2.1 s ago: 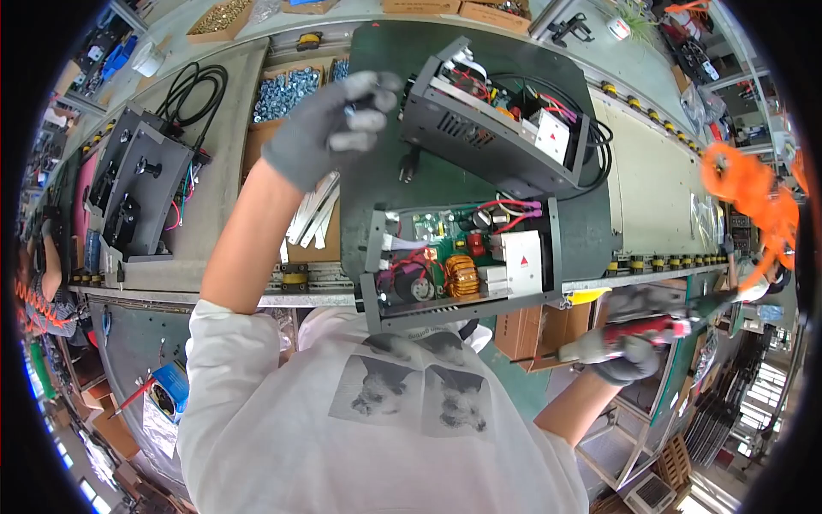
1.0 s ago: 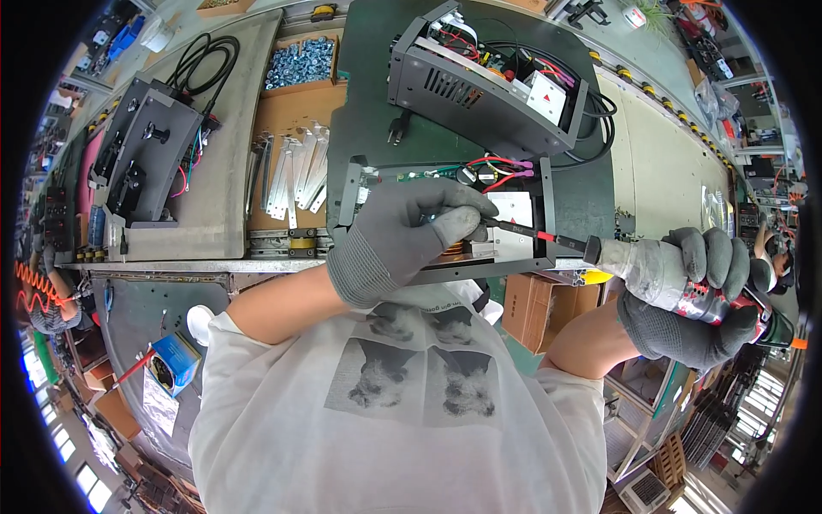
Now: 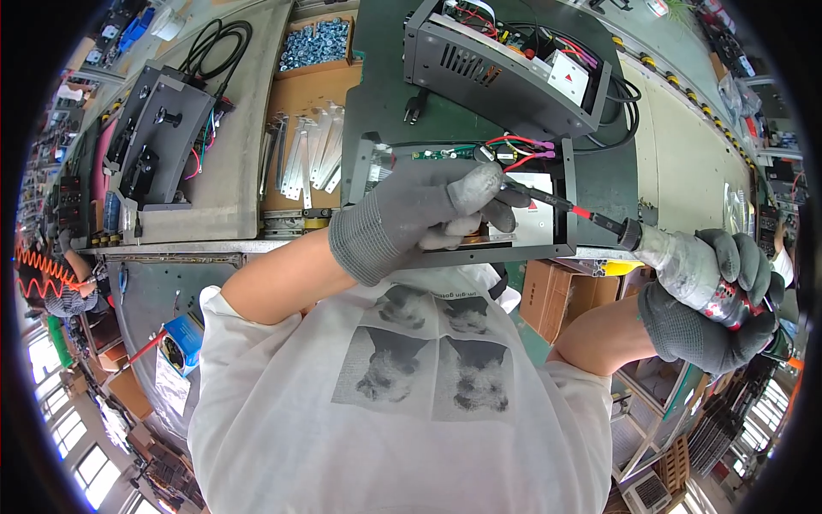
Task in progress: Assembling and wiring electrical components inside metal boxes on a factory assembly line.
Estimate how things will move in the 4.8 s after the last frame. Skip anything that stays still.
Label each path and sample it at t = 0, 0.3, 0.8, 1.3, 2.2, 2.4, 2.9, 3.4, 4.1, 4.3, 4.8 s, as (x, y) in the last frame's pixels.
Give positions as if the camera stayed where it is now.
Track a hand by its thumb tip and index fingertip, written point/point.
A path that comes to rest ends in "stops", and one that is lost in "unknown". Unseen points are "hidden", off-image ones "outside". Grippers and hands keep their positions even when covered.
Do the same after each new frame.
red and grey pneumatic screwdriver: (700, 280) (695, 280) (701, 276) (694, 280) (638, 279) (615, 287) (552, 303) (512, 289) (665, 289) (711, 270) (706, 247)
flat silver metal strip: hidden hidden hidden (490, 221) (480, 227) (476, 229) hidden hidden (415, 236) stops
left hand: (492, 171)/(508, 219) (499, 191)/(507, 187) (466, 250)/(433, 235) (477, 224)/(443, 227) (474, 221)/(438, 228) (471, 221)/(433, 229) (470, 225)/(423, 237) (467, 220)/(428, 229) (468, 149)/(487, 154) (466, 135)/(470, 160) (436, 115)/(454, 163)
right hand: (766, 337)/(776, 308) (767, 336)/(779, 300) (765, 336)/(772, 298) (762, 337)/(775, 300) (710, 343)/(753, 247) (684, 358)/(749, 238) (615, 362)/(647, 241) (543, 323)/(538, 233) unknown

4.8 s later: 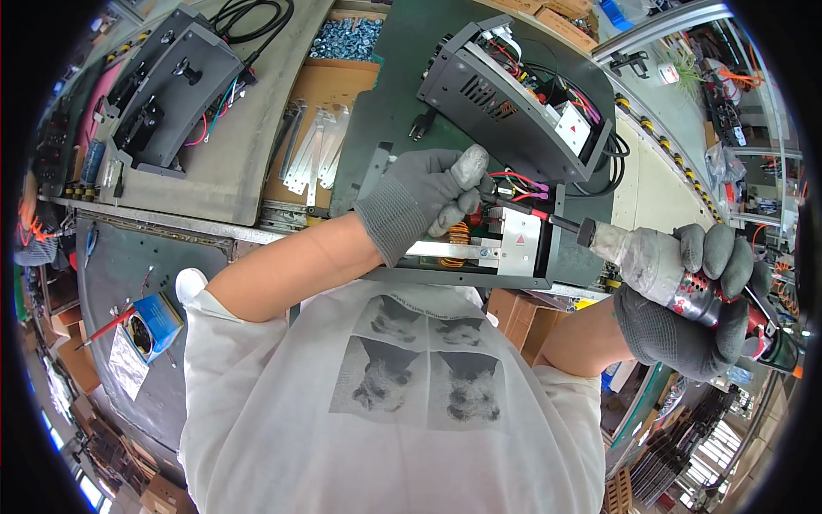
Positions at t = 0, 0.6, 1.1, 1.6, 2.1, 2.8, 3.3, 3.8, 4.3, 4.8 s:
red and grey pneumatic screwdriver: (678, 285) (666, 280) (676, 278) (651, 306) (626, 308) (623, 288) (670, 298) (682, 256) (678, 245) (668, 246)
left hand: (483, 149)/(480, 192) (479, 149)/(480, 187) (483, 146)/(492, 172) (461, 179)/(481, 152) (480, 152)/(484, 177) (483, 173)/(499, 170) (478, 165)/(489, 175) (458, 145)/(480, 175) (455, 141)/(473, 160) (443, 141)/(467, 153)
right hand: (738, 332)/(764, 289) (721, 345)/(762, 289) (734, 334)/(761, 288) (694, 344)/(741, 278) (656, 341)/(694, 313) (633, 296)/(667, 223) (669, 331)/(703, 246) (734, 312)/(771, 244) (730, 308)/(768, 233) (720, 320)/(761, 252)

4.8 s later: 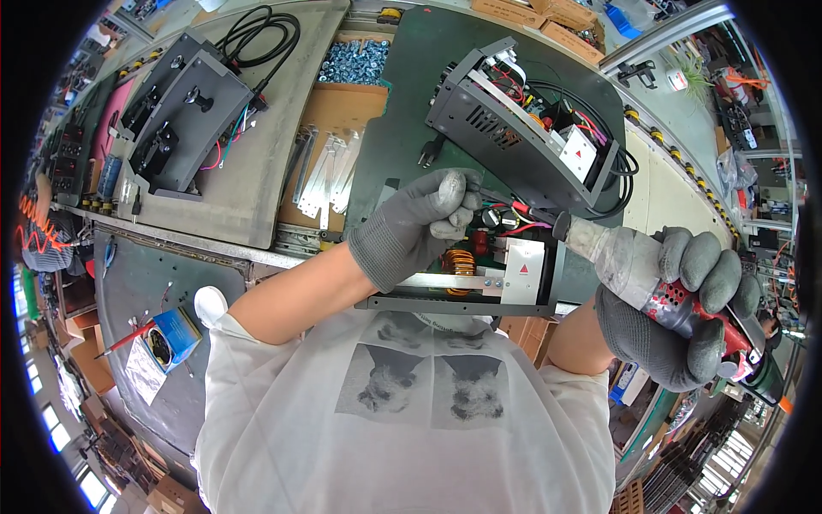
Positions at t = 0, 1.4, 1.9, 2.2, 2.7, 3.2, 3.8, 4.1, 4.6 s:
red and grey pneumatic screwdriver: (658, 289) (695, 164) (684, 151) (682, 121) (682, 104) (669, 79) (731, 124) (714, 131) (713, 135)
left hand: (446, 178)/(469, 188) (541, 121)/(507, 112) (533, 128)/(505, 117) (534, 126)/(503, 118) (535, 124)/(500, 116) (531, 91)/(520, 82) (528, 75)/(527, 89) (521, 74)/(523, 96) (540, 92)/(527, 106)
right hand: (705, 362)/(753, 298) (689, 191)/(719, 166) (705, 160)/(721, 119) (685, 123)/(686, 79) (654, 78)/(655, 53) (645, 51)/(646, 29) (728, 100)/(748, 94) (759, 155)/(769, 115) (763, 162)/(767, 110)

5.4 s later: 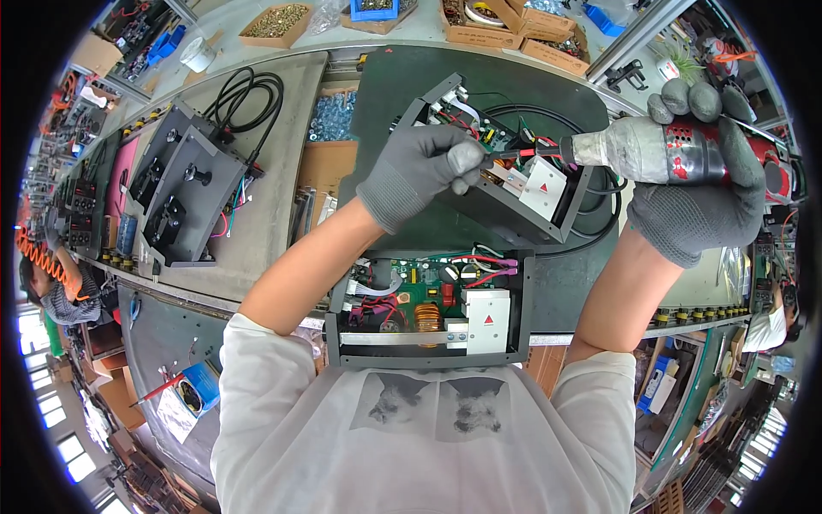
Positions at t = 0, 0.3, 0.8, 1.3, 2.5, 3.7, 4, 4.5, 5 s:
red and grey pneumatic screwdriver: (674, 153) (674, 155) (650, 165) (638, 158) (616, 110) (679, 250) (675, 257) (602, 279) (509, 337)
left hand: (478, 144)/(480, 166) (461, 119)/(484, 152) (438, 125)/(455, 142) (440, 131)/(456, 146) (414, 111)/(410, 122) (400, 92)/(375, 72) (402, 101)/(390, 91) (583, 333)/(586, 244) (493, 342)/(513, 315)
right hand: (740, 154)/(729, 96) (739, 157)/(722, 99) (676, 140)/(668, 94) (662, 124)/(656, 93) (611, 74)/(609, 42) (724, 246)/(732, 207) (718, 260)/(729, 219) (643, 275)/(635, 219) (525, 365)/(522, 320)

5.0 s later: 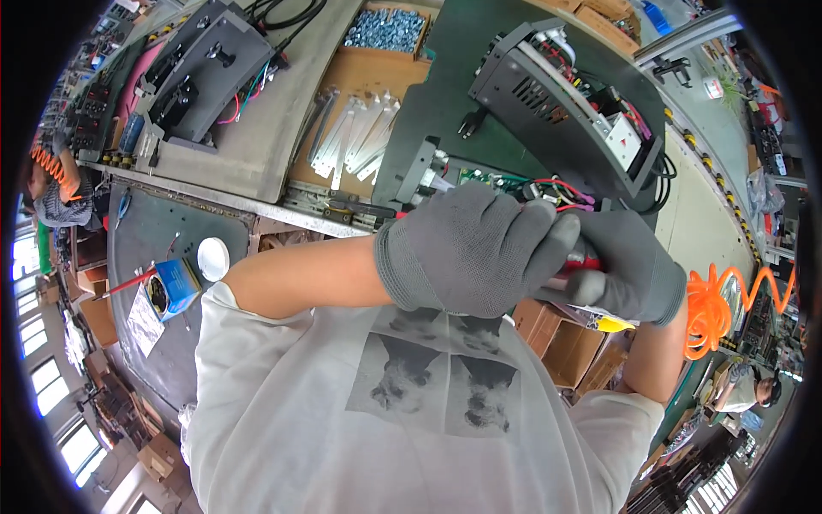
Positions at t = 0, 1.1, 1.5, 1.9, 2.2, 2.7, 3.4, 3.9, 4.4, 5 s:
red and grey pneumatic screwdriver: (546, 251) (573, 273) (565, 270) (557, 273) (552, 267) (615, 216) (623, 115) (620, 120) (614, 116) (630, 116)
open metal box with circuit board: (501, 225) (479, 216) (479, 220) (481, 226) (484, 228) (492, 233) stops
left hand: (526, 254)/(561, 216) (426, 272)/(404, 184) (416, 247)/(404, 188) (407, 227)/(399, 189) (406, 227)/(397, 189) (346, 225)/(356, 147) (502, 109)/(515, 33) (506, 111)/(522, 35) (507, 108)/(520, 32) (499, 94)/(497, 26)
right hand: (557, 291)/(559, 239) (582, 281)/(572, 230) (580, 274)/(568, 218) (575, 276)/(560, 225) (565, 275)/(554, 224) (636, 242)/(634, 182) (623, 152)/(631, 113) (619, 159)/(631, 116) (614, 153)/(624, 112) (628, 157)/(635, 105)

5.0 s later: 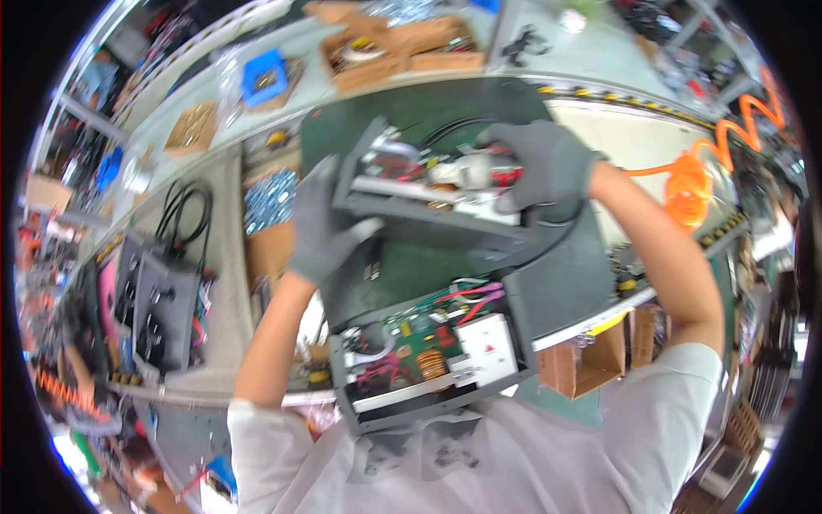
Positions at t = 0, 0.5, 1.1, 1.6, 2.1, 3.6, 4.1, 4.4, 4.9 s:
red and grey pneumatic screwdriver: (485, 171) (663, 352) (607, 393) (597, 350) (557, 363) (571, 360) stops
open metal box with circuit board: (430, 350) (437, 350) (714, 242) stops
grey metal box with knob and cord: (164, 311) (164, 311) (164, 311) (164, 311) (164, 311) (164, 311) (164, 311) (164, 311) (477, 266)
grey metal box with knob and cord: (128, 280) (128, 280) (128, 280) (128, 280) (128, 280) (330, 194) (307, 164) (289, 176) (261, 197)
dark green work pallet: (450, 251) (448, 239) (685, 182) stops
grey work pallet: (199, 283) (199, 283) (199, 283) (200, 294) (215, 302) (379, 254) stops
left hand: (372, 225)/(333, 165) (341, 353)/(344, 329) (432, 304)/(434, 274) (211, 350)/(198, 349) (256, 339)/(233, 345) (308, 185)/(308, 166) (241, 202)/(254, 187) (222, 212)/(231, 201) (364, 330)/(346, 293)
right hand: (512, 203)/(493, 141) (641, 376)/(653, 329) (617, 408)/(622, 390) (591, 349)/(597, 350) (555, 321)/(574, 317) (502, 300)/(516, 303) (495, 299)/(508, 303) (477, 319)/(489, 294) (477, 327)/(515, 305)

